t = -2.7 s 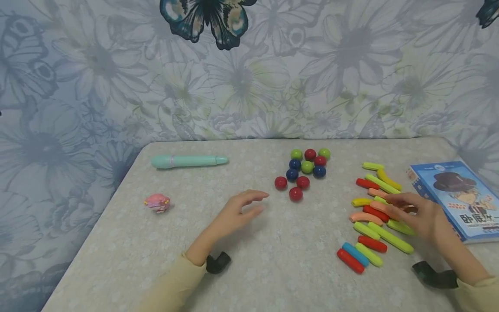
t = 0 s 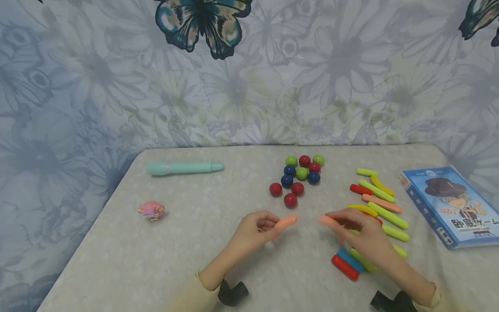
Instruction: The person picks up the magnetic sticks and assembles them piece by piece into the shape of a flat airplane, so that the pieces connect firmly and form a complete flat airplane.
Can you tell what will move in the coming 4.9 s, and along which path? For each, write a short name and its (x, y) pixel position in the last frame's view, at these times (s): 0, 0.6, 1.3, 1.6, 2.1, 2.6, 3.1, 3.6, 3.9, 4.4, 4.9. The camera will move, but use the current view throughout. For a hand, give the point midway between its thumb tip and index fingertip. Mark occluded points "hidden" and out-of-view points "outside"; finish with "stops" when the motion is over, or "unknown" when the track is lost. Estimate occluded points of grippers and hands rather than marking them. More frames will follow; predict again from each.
curved peach magnetic stick: (283, 224) (267, 238) (269, 241) (269, 242) (267, 241) (266, 239) (271, 245) (268, 263) (263, 271) (252, 259) (252, 257)
curved peach magnetic stick: (334, 224) (297, 242) (295, 243) (295, 248) (302, 237) (297, 233) (295, 230) (286, 238) (279, 242) (264, 229) (262, 227)
left hand: (277, 227) (261, 243) (263, 247) (264, 248) (262, 246) (262, 245) (266, 251) (266, 247) (267, 244) (253, 233) (252, 230)
right hand: (321, 221) (284, 234) (284, 238) (282, 242) (290, 232) (289, 236) (292, 227) (283, 237) (274, 240) (293, 221) (333, 192)

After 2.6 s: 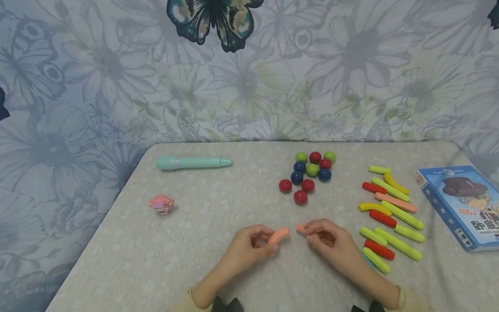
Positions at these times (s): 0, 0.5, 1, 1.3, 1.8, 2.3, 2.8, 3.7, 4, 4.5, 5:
curved peach magnetic stick: (276, 236) (281, 243) (278, 260) (273, 268) (261, 256) stops
curved peach magnetic stick: (308, 231) (306, 228) (296, 236) (289, 240) (274, 225) (271, 223) stops
left hand: (271, 242) (276, 248) (276, 244) (276, 241) (262, 230) (261, 226) stops
right hand: (300, 234) (302, 225) (293, 234) (284, 237) (303, 218) (346, 190) (362, 175) (310, 177) (306, 180) (343, 168) (369, 179)

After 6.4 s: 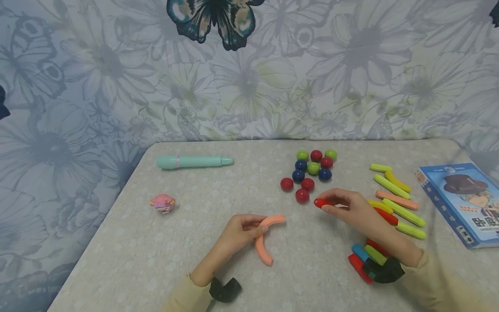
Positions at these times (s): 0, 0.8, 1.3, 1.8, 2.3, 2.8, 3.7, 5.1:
curved peach magnetic stick: (271, 221) (271, 219) (271, 221) (272, 222) (270, 219) (267, 218) (256, 224) (253, 223)
short red magnetic stick: (325, 203) (301, 219) (298, 222) (296, 222) (296, 220) (291, 217) (278, 218) (274, 216)
red magnetic ball: (302, 196) (302, 196) (302, 196) (302, 196) (302, 196) (302, 196) (302, 196) (297, 212)
right hand: (314, 203) (288, 219) (285, 221) (283, 220) (287, 221) (284, 218) (292, 196) (289, 211)

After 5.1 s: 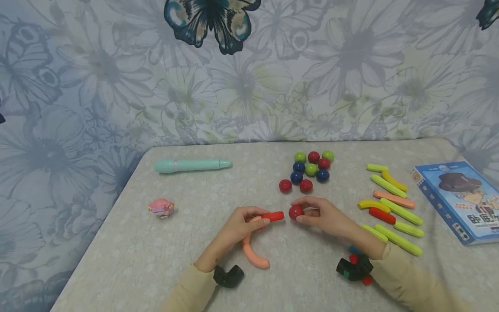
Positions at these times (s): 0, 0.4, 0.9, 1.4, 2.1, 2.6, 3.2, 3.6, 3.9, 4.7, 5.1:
curved peach magnetic stick: (253, 257) (254, 258) (248, 257) (247, 259) (247, 259) (247, 260) stops
curved peach magnetic stick: (252, 224) (252, 225) hidden hidden (243, 236) hidden hidden hidden hidden hidden hidden
short red magnetic stick: (273, 217) (273, 218) (269, 217) (267, 219) (266, 217) (267, 217) (267, 218) (268, 221) (269, 222) stops
red magnetic ball: (296, 212) (291, 213) (287, 215) (285, 216) (284, 215) (285, 216) (286, 216) (287, 220) (288, 221) (288, 226) (287, 226)
lime green magnetic stick: (374, 232) (374, 232) (374, 232) (374, 233) (373, 233) (367, 229) (321, 212) (302, 205) (295, 205) stops
left hand: (263, 218) (265, 219) (270, 220) (272, 220) (270, 219) (270, 219) (271, 220) (272, 224) (272, 224) (272, 227) (268, 227)
right hand: (288, 212) (285, 213) (281, 214) (302, 212) (356, 229) (351, 224) (310, 204) (296, 196) (291, 197) (292, 200) (292, 201)

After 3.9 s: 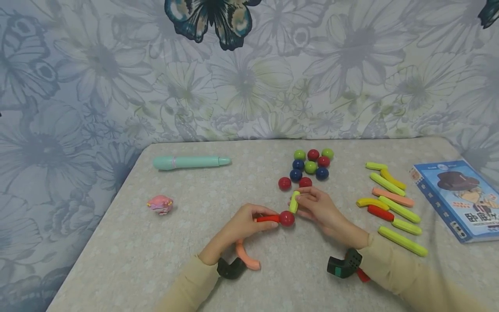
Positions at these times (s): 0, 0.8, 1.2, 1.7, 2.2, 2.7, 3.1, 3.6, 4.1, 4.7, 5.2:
curved peach magnetic stick: (246, 258) (246, 260) (244, 259) (239, 261) (236, 265) (236, 268) stops
short red magnetic stick: (268, 219) (269, 223) (268, 223) (266, 225) (263, 227) stops
red magnetic ball: (287, 218) (287, 223) (286, 223) (283, 225) (281, 227) stops
lime green magnetic stick: (294, 202) (294, 205) (293, 206) (291, 208) (287, 208) stops
left hand: (271, 221) (271, 224) (267, 224) (261, 218) (277, 213) stops
right hand: (291, 194) (291, 198) (291, 199) (288, 199) (283, 199) (322, 195) (377, 211) (379, 218) (384, 226) (365, 238) (367, 232)

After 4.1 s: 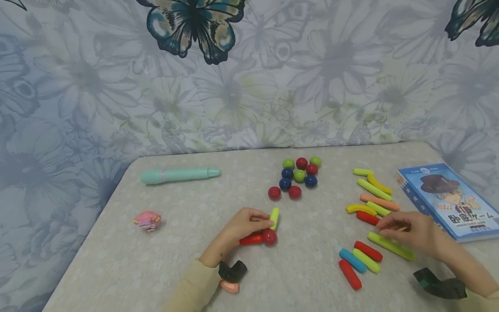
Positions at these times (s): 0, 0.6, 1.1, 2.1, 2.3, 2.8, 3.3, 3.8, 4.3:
curved peach magnetic stick: (226, 284) (226, 284) (226, 284) (226, 284) (225, 285) (226, 286) (226, 289) (224, 292) (223, 294)
red magnetic ball: (269, 237) (269, 237) (270, 237) (269, 237) (270, 237) (270, 237) (270, 241) (270, 245) (268, 247)
dark blue magnetic ball: (311, 181) (311, 181) (311, 181) (310, 181) (310, 181) (311, 185) (304, 197) (283, 205) (276, 208)
right hand: (372, 231) (355, 245) (356, 238) (296, 180) (301, 176) (304, 183) (297, 194) (279, 203) (273, 205)

